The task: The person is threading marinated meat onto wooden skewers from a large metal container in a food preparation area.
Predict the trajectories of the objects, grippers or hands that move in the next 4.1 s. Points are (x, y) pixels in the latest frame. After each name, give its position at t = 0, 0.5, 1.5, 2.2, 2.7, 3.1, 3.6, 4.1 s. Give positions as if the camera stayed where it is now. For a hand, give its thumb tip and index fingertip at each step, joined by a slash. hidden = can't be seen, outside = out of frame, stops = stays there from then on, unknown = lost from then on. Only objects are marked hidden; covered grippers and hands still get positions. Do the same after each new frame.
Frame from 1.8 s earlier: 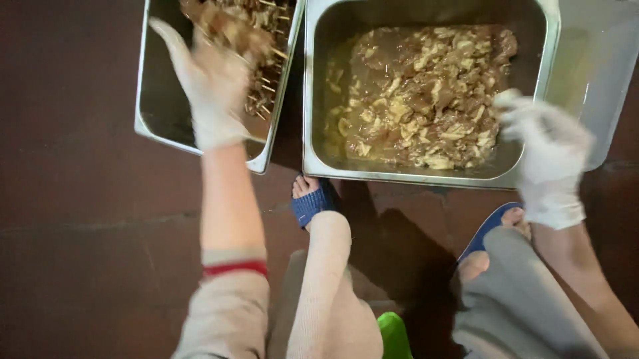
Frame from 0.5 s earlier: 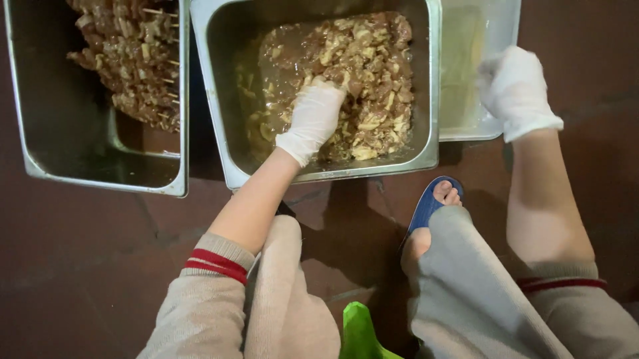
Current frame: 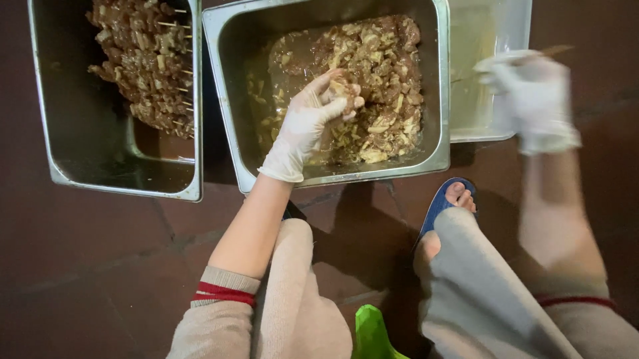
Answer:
wooden skewer: (544, 53) (487, 69) (365, 104) (364, 108) (366, 106) (365, 108) (360, 107) (410, 72)
reddish meat piece: (344, 92) (347, 100) (346, 83) (342, 86) (355, 95) (357, 98) (368, 111) (420, 97)
left hand: (347, 102)/(342, 73) (348, 101)/(352, 77) (320, 76)/(345, 84) (338, 83)/(345, 76) (342, 84)/(343, 76) (343, 85)/(355, 82) (366, 105)/(369, 92) (370, 124)/(368, 119)
right hand: (488, 68)/(484, 70) (411, 98)/(398, 94) (380, 126)/(366, 124) (385, 124)/(372, 110) (386, 123)/(375, 115) (389, 123)/(380, 116) (381, 134)/(375, 127) (421, 114)/(423, 116)

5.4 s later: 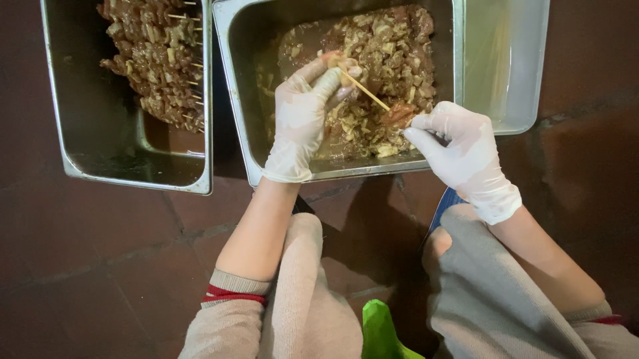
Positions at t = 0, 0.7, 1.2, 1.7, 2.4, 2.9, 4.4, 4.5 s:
wooden skewer: (380, 103) (382, 101) (381, 104) (380, 109) (365, 91) (363, 92) (389, 101) (387, 100)
reddish meat piece: (399, 115) (403, 114) (401, 116) (398, 119) (379, 112) hidden (407, 123) (407, 121)
pale fatty meat piece: (342, 68) (342, 71) (345, 73) (348, 80) (369, 99) hidden (400, 113) (400, 111)
left hand: (344, 73)/(343, 55) (339, 72)/(337, 55) (338, 73)/(340, 63) (343, 80)/(349, 66) (353, 69)/(324, 55) (392, 108)/(386, 104) (343, 71)/(348, 59) (345, 70)/(343, 60)
right hand: (410, 129)/(413, 143) (415, 128)/(415, 139) (412, 129)/(414, 141) (406, 131)/(405, 135) (381, 130)/(380, 131) (385, 137)/(387, 141) (410, 137)/(416, 151) (414, 137)/(415, 146)

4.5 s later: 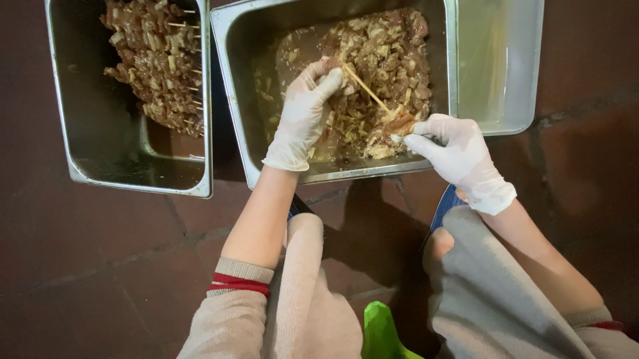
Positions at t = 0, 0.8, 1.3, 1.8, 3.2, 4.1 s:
wooden skewer: (380, 103) (378, 106) (394, 82) (390, 91) (387, 88) (395, 79)
reddish meat piece: (400, 123) (398, 123) (414, 111) (410, 116) (406, 112) (414, 106)
pale fatty meat piece: (393, 113) (389, 113) (407, 100) (403, 105) (400, 102) (407, 96)
marinated meat chunk: (337, 74) (339, 87) hidden hidden hidden hidden
left hand: (339, 73)/(337, 64) (349, 90)/(352, 66) (340, 91)/(343, 80) (301, 59)/(307, 53) (332, 63)/(336, 56) (341, 79)/(346, 66)
right hand: (408, 138)/(409, 147) (405, 137)/(406, 149) (415, 127)/(419, 133) (414, 130)/(417, 143) (415, 128)/(415, 139) (420, 124)/(421, 138)

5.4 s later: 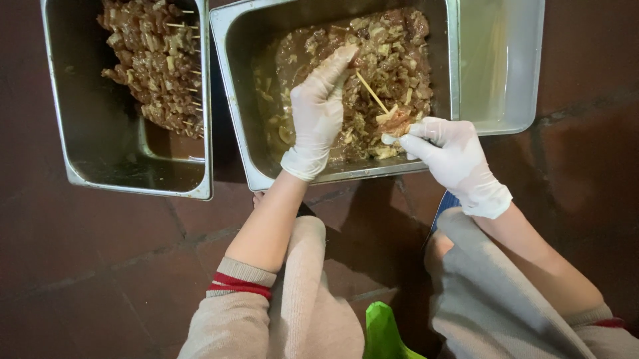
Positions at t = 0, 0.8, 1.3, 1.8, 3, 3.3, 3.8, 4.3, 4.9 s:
wooden skewer: (380, 105) (375, 103) (377, 104) (377, 106) (364, 82) (364, 116) (426, 62) (428, 62) (420, 65)
reddish meat slice: (344, 60) (336, 62) (337, 61) (347, 76) (380, 100) (392, 129) (440, 94) (442, 94) (435, 96)
left hand: (338, 87)/(351, 52) (332, 57)/(335, 49) (327, 57)/(326, 40) (335, 56)/(350, 62) (356, 69)/(372, 69) (364, 96)/(356, 97) (367, 102)/(372, 95) (373, 95)/(369, 86) (374, 127)/(381, 124)
right hand: (407, 141)/(414, 160) (407, 137)/(417, 157) (406, 139)/(408, 150) (411, 136)/(413, 146) (391, 133)/(394, 143) (392, 142)/(395, 146) (446, 111)/(448, 114) (445, 111)/(448, 114) (439, 116)/(441, 119)

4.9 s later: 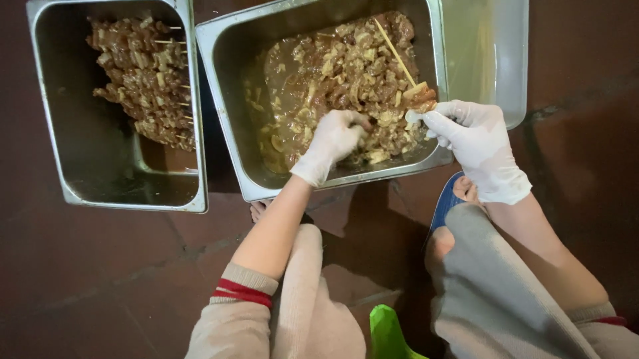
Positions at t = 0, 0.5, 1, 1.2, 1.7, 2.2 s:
wooden skewer: (403, 68) (403, 66) (383, 104) (398, 83) (368, 108) (373, 101)
reddish meat slice: (420, 98) (420, 97) (403, 118) (418, 104) (392, 123) (394, 120)
marinated meat strip: hidden (366, 107) (341, 81) (340, 84) (319, 75) (330, 72)
left hand: (364, 131)/(372, 127) (377, 119)/(371, 130) (354, 100)/(349, 73) (347, 95)/(346, 71) (324, 76)/(317, 62) (328, 84)/(332, 62)
right hand: (426, 117)/(428, 121) (427, 118)/(429, 122) (417, 130)/(419, 135) (424, 122)/(425, 125) (410, 134)/(413, 143) (409, 135)/(411, 144)

